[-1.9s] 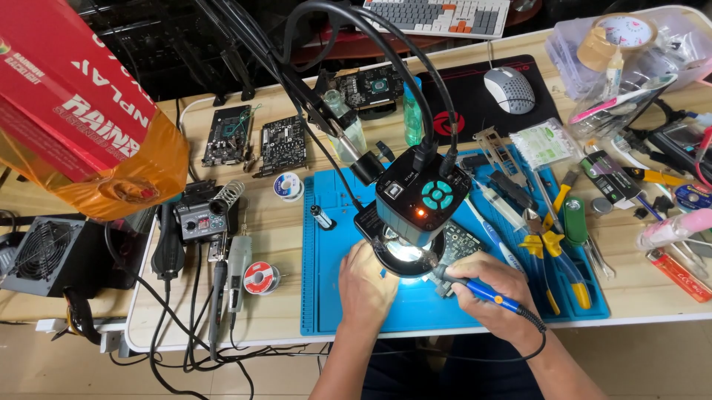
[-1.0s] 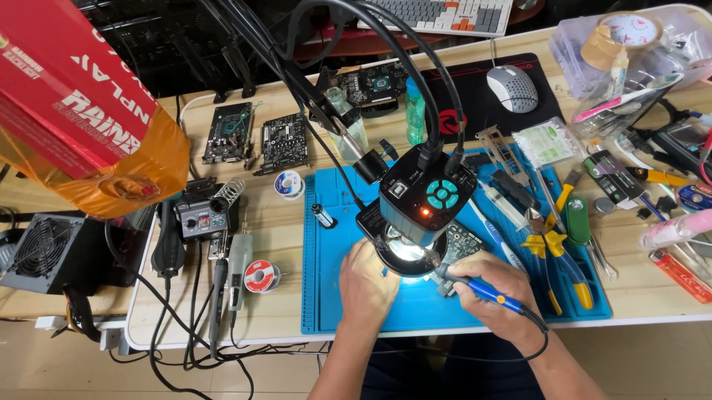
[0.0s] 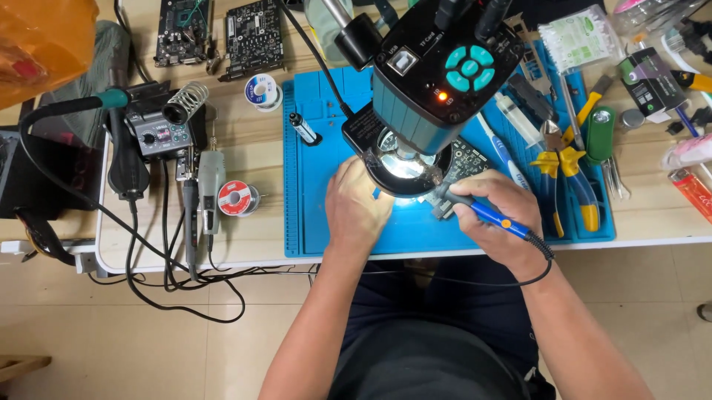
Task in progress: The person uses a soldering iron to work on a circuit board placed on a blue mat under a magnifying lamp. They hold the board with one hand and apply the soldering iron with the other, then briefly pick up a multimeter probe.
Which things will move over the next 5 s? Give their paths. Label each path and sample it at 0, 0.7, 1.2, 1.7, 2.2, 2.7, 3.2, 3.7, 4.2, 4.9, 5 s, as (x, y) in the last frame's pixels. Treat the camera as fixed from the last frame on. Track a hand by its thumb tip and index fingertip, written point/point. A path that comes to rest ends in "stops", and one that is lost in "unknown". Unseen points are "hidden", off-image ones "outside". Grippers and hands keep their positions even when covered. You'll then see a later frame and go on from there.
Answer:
blue soldering iron: (474, 206) (476, 205) (477, 209) (478, 209) (479, 207) (487, 198) (491, 200) (484, 210) (481, 214) stops
left hand: (384, 178)/(384, 164) (385, 178)/(383, 167) (384, 175)/(378, 180) (391, 173)/(382, 161) (390, 169)/(381, 170) (391, 175)/(382, 173) (386, 172)/(379, 181) (386, 172)/(382, 181) (383, 172)/(389, 170) (382, 175)/(386, 176) (382, 175)/(386, 176)
right hand: (454, 199)/(456, 192) (453, 200)/(455, 193) (457, 206)/(453, 195) (457, 207)/(455, 196) (459, 208)/(457, 192) (467, 196)/(466, 180) (470, 198)/(469, 179) (463, 207)/(460, 195) (464, 210)/(461, 201) (456, 212)/(453, 202) (456, 212)/(452, 202)

